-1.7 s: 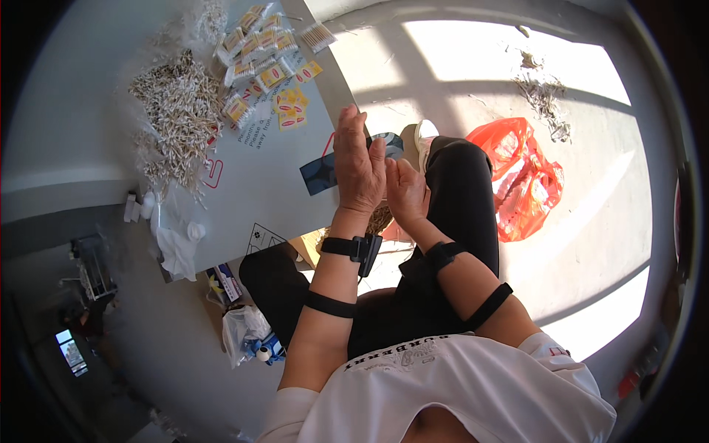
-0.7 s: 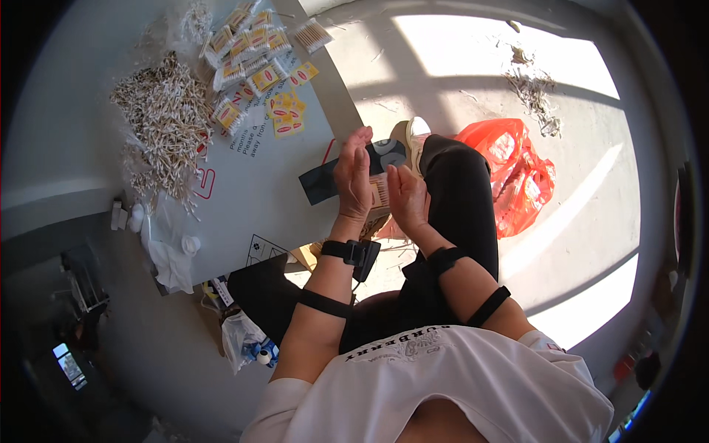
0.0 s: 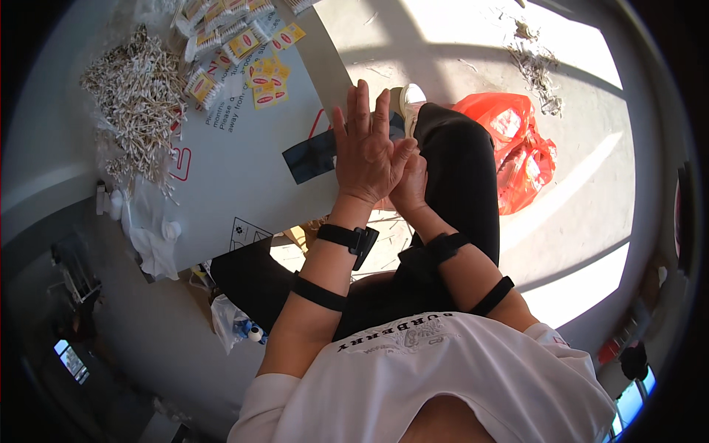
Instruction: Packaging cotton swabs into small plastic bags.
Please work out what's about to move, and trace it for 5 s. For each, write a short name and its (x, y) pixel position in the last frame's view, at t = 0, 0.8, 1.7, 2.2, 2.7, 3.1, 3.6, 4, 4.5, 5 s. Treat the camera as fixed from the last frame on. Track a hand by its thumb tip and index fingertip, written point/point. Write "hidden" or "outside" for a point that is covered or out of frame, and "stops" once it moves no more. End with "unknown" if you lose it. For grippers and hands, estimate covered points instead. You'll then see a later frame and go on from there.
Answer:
clear bag of cotton swabs with yellow label: (378, 162) (386, 157) (398, 166) (393, 163) (374, 163) (344, 166) (373, 171) (369, 179) (365, 172) (301, 74)
left hand: (422, 142)/(384, 92) (408, 164)/(384, 154) (418, 164)/(388, 172) (407, 163)/(378, 175) (353, 127)/(339, 105) (416, 129)/(383, 87) (365, 166)/(363, 144) (361, 167)/(356, 158) (356, 167)/(354, 153) (287, 66)/(284, 62)
right hand: (379, 144)/(384, 142) (404, 129)/(386, 142) (405, 132)/(388, 148) (406, 131)/(392, 149) (374, 132)/(386, 147) (375, 145)/(385, 149) (379, 137)/(387, 155) (360, 153)/(367, 157) (369, 143)/(375, 149) (365, 79)/(362, 81)

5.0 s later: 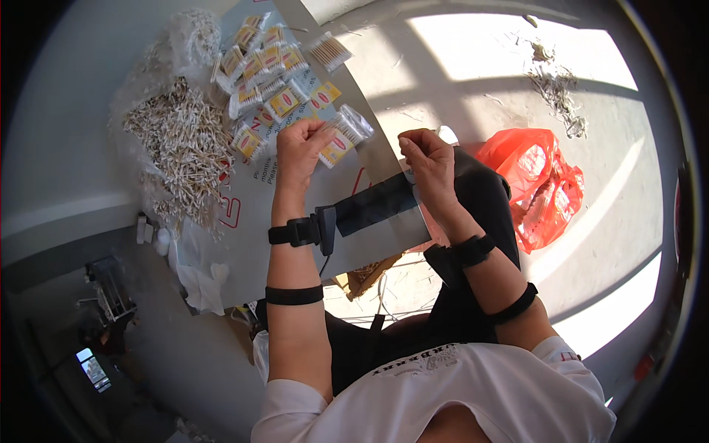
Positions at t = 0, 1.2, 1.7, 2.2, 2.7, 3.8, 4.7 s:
clear bag of cotton swabs with yellow label: (342, 137) (329, 123) stops
clear bag of cotton swabs with yellow label: (285, 101) (387, 203) (408, 209) (374, 208) (375, 207) hidden (384, 212)
left hand: (329, 127)/(325, 122) (395, 212)/(387, 194) (395, 175)/(388, 144) (446, 187)/(418, 137) (442, 182)/(421, 136) (430, 172)/(413, 138) (446, 189)/(435, 149)
right hand: (401, 140)/(398, 141) (403, 184)/(403, 189) (413, 191)/(422, 194) (414, 196)/(422, 197) (413, 195)/(425, 196) (419, 190)/(427, 198) (417, 195)/(418, 194)

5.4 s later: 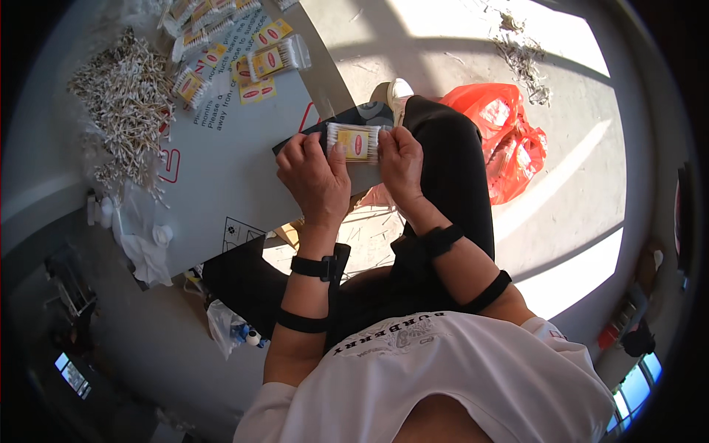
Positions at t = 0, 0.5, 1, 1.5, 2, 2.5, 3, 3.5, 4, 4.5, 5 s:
clear bag of cotton swabs with yellow label: (354, 143) (384, 161) (388, 165) (373, 161) (374, 155) (373, 155) (372, 154) (375, 154) (352, 153) (369, 156) (363, 150)
left hand: (333, 142)/(315, 132) (406, 161)/(382, 153) (410, 165)/(386, 159) (385, 165)/(371, 152) (375, 164)/(367, 152) (371, 164)/(367, 151) (371, 162)/(366, 150) (376, 159)/(364, 145) (339, 154)/(323, 133) (349, 130)/(334, 93) (352, 127)/(352, 107)
right hand: (379, 133)/(383, 146) (393, 139)/(383, 148) (392, 143)/(378, 153) (386, 144)/(375, 151) (387, 144)/(376, 151) (388, 143)/(377, 149) (386, 144)/(373, 148) (393, 141)/(383, 155) (377, 136)/(384, 145) (370, 140)/(372, 149) (357, 162)/(373, 156)

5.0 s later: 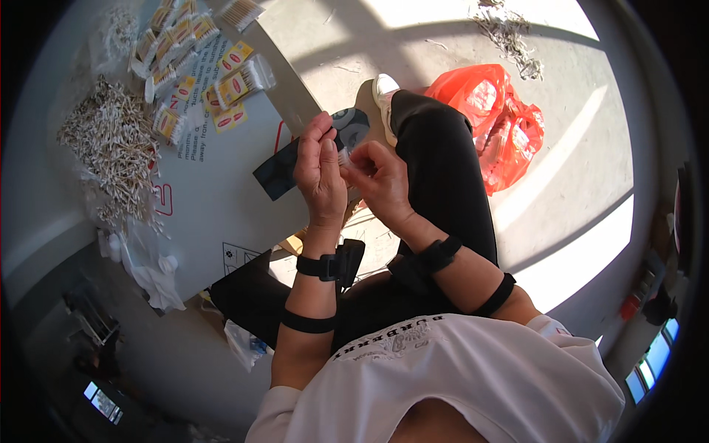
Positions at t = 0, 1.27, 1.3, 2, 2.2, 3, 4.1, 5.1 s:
clear bag of cotton swabs with yellow label: (343, 158) (334, 166) (338, 167) (337, 166) (329, 170) (325, 175) (333, 145) (325, 153)
left hand: (326, 139)/(324, 117) (312, 131)/(305, 110) (306, 130)/(298, 105) (321, 138)/(311, 115) (335, 179)/(323, 166) (322, 184)/(315, 167) (337, 174)/(319, 165) (333, 160)/(315, 163)
right hand: (341, 170)/(357, 162) (350, 163)/(358, 165) (350, 163)/(359, 166) (346, 157)/(358, 159) (338, 159)/(345, 164) (332, 187)/(326, 165) (355, 132)/(355, 140) (332, 156)/(328, 157)

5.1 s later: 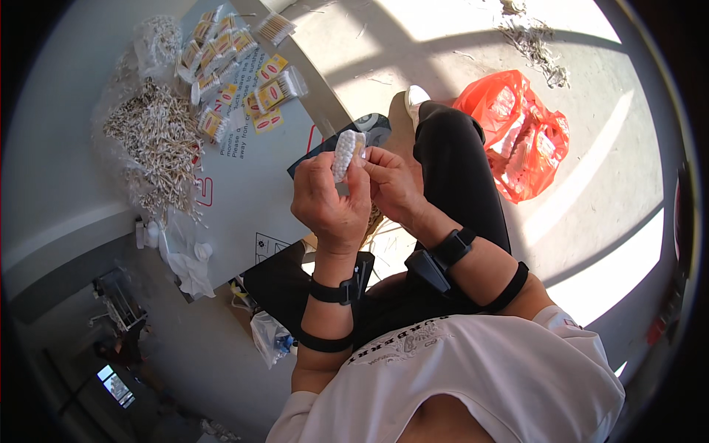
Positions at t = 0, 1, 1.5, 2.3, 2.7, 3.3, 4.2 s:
clear bag of cotton swabs with yellow label: (349, 154) (347, 153) (349, 164) (355, 163) (350, 154) (347, 166) (281, 125)
left hand: (354, 158)/(337, 159) (341, 161)/(331, 139) (363, 156)/(338, 148) (374, 161)/(344, 149) (351, 163)/(334, 154) (333, 177)/(322, 160) (275, 119)/(260, 120)
right hand: (357, 158)/(354, 159) (358, 161)/(354, 163) (353, 167)/(350, 164) (355, 167)/(343, 157) (362, 155)/(357, 151) (374, 147)/(367, 137) (336, 117)/(338, 116)

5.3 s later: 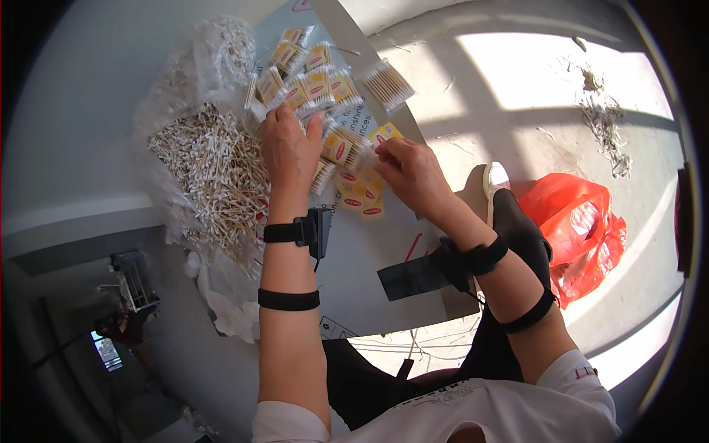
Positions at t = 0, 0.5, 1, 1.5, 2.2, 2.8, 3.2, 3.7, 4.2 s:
clear bag of wooden cotton swabs: (287, 113) (280, 93) (374, 181) (390, 226) hidden hidden (413, 233) (405, 230) (437, 254)
left hand: (319, 117)/(290, 106) (279, 109)/(271, 112) (373, 193)/(351, 180) (365, 223)/(363, 227) (455, 186)/(415, 145) (444, 184)/(412, 146) (374, 221)/(357, 215) (401, 229)/(374, 215) (464, 245)/(437, 232)
right hand: (382, 166)/(381, 152) (381, 170)/(384, 163) (391, 181)/(373, 157) (414, 220)/(412, 216) (441, 211)/(442, 211) (456, 205)/(454, 211) (429, 221)/(446, 216) (432, 217)/(441, 221) (433, 227)/(424, 219)

